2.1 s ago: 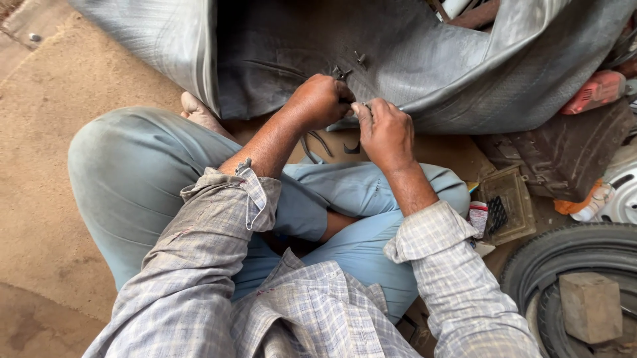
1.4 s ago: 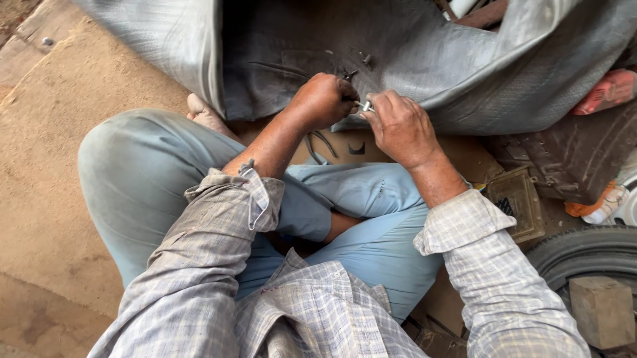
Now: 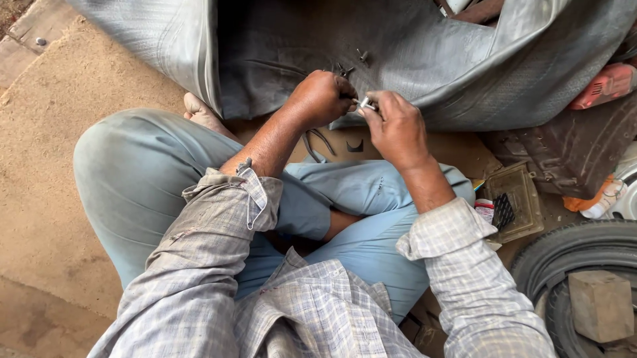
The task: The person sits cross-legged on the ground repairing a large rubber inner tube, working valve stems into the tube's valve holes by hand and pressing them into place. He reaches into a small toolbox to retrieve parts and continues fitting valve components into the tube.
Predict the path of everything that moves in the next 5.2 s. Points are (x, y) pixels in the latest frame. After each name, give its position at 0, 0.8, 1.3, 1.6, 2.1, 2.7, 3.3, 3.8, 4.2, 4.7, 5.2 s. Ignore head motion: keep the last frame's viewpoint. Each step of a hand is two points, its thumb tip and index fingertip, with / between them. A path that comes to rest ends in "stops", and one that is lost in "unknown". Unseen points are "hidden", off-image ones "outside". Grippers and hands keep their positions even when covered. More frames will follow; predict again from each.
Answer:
silver valve key tool: (364, 103) (363, 104) (365, 104) (367, 105) (370, 105) (368, 107) (374, 110) (370, 109) (364, 108) (369, 109) (406, 100)
small metal valve stem: (354, 100) (354, 102) hidden hidden hidden (356, 103) (354, 104) (353, 104) (353, 104) (351, 97) (348, 89)
right hand: (362, 107)/(371, 98) (366, 98)/(367, 120) (362, 105)/(376, 117) (362, 106)/(371, 106) (358, 111)/(373, 117) (360, 116)/(368, 86) (361, 98)/(372, 118) (356, 108)/(366, 100) (353, 110)/(365, 105) (353, 100)/(367, 115) (396, 91)/(399, 92)

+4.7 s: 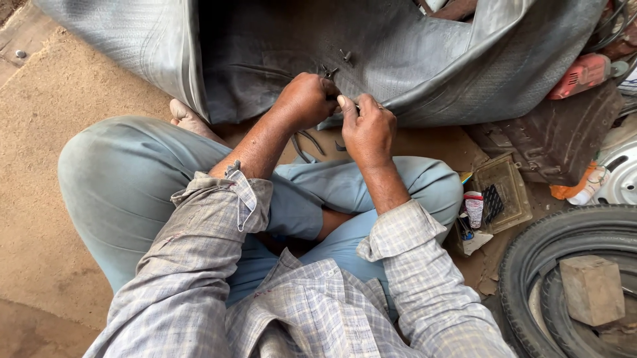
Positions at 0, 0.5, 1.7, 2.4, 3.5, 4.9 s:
silver valve key tool: (356, 106) (390, 96) (383, 74) (358, 80) hidden (343, 83)
left hand: (339, 104)/(336, 97) (338, 98)/(333, 88) (337, 96)/(332, 90) (342, 93)/(338, 85) (335, 94)/(337, 85) (342, 88)/(342, 81)
right hand: (340, 99)/(355, 113) (380, 87)/(383, 88) (387, 78)/(384, 69) (364, 83)/(363, 80) (347, 88)/(348, 80) (346, 83)/(346, 80)

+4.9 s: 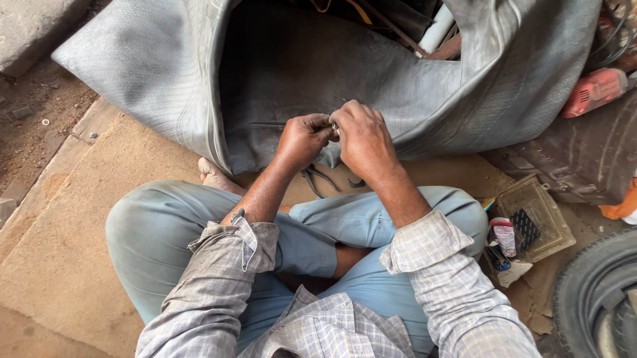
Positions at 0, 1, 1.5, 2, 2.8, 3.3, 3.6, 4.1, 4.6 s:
right hand: (337, 127)/(337, 124) (332, 133)/(339, 123) (331, 130)/(350, 116) (335, 120)/(357, 131) (341, 117)/(352, 121) (339, 128)/(350, 121) (333, 124)/(363, 132) (338, 130)/(343, 120) (334, 125)/(354, 126)

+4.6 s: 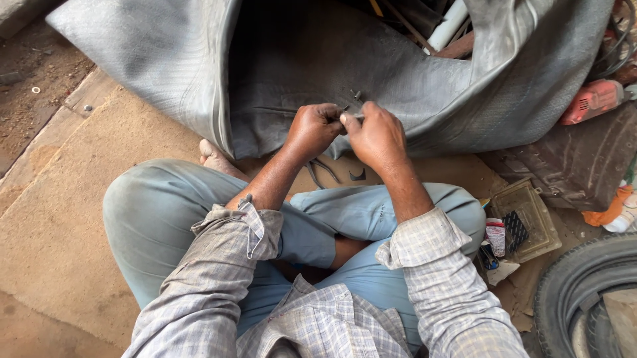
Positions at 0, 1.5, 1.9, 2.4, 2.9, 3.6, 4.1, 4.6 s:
silver valve key tool: hidden (336, 120) (335, 122) (332, 125) (338, 121) (335, 121) (345, 109) (362, 96)
small metal valve stem: hidden hidden hidden (322, 126) hidden hidden (331, 116) (330, 111)
left hand: (344, 122)/(346, 117) (333, 126)/(332, 115) (330, 128)/(327, 126) (331, 129)/(329, 120) (332, 128)/(328, 121) (331, 128)/(328, 116) (338, 124)/(333, 108) (337, 119)/(329, 116)
right hand: (343, 118)/(362, 121) (331, 126)/(340, 119) (327, 124)/(349, 131) (332, 128)/(331, 118) (331, 125)/(339, 116) (341, 116)/(352, 124) (350, 114)/(351, 107) (371, 98)/(375, 98)

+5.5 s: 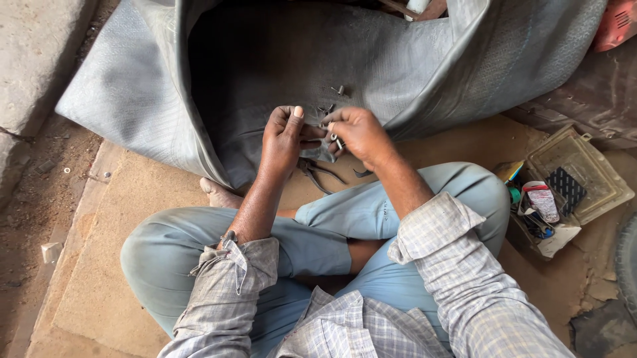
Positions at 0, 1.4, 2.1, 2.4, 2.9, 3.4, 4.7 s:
silver valve key tool: (335, 138) (318, 134) (319, 133) (320, 133) (320, 133) (331, 110) (319, 115)
left hand: (298, 107)/(302, 114) (304, 110)/(304, 104) (312, 120)/(316, 99) (312, 124)/(322, 102) (301, 130)/(308, 105) (315, 119)/(315, 115) (319, 123)/(319, 112)
right hand: (329, 126)/(323, 124) (321, 121)/(311, 119) (322, 121)/(316, 118) (322, 120)/(316, 120) (321, 122)/(314, 116) (332, 102)/(331, 96) (321, 108)/(327, 106)

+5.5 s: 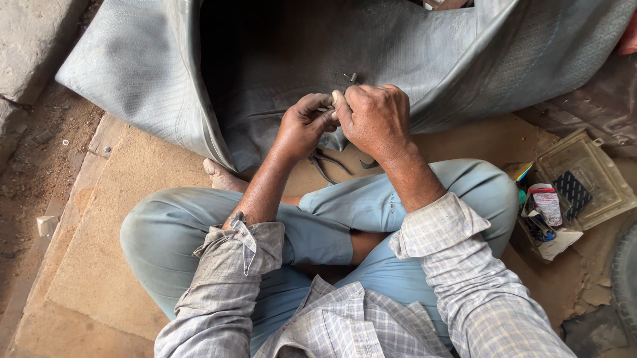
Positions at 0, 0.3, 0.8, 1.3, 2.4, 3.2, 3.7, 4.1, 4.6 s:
left hand: (336, 112)/(336, 102) (335, 110)/(335, 104) (333, 109)/(335, 104) (334, 112)/(335, 102) (339, 105)/(319, 91) (336, 106)/(317, 88) stops
right hand: (335, 92)/(351, 111) (338, 97)/(350, 105) (331, 98)/(347, 109) (331, 97)/(349, 106) (329, 114)/(326, 104) (334, 111)/(340, 110) (324, 116)/(326, 104) (322, 130)/(321, 96) (326, 117)/(339, 110)

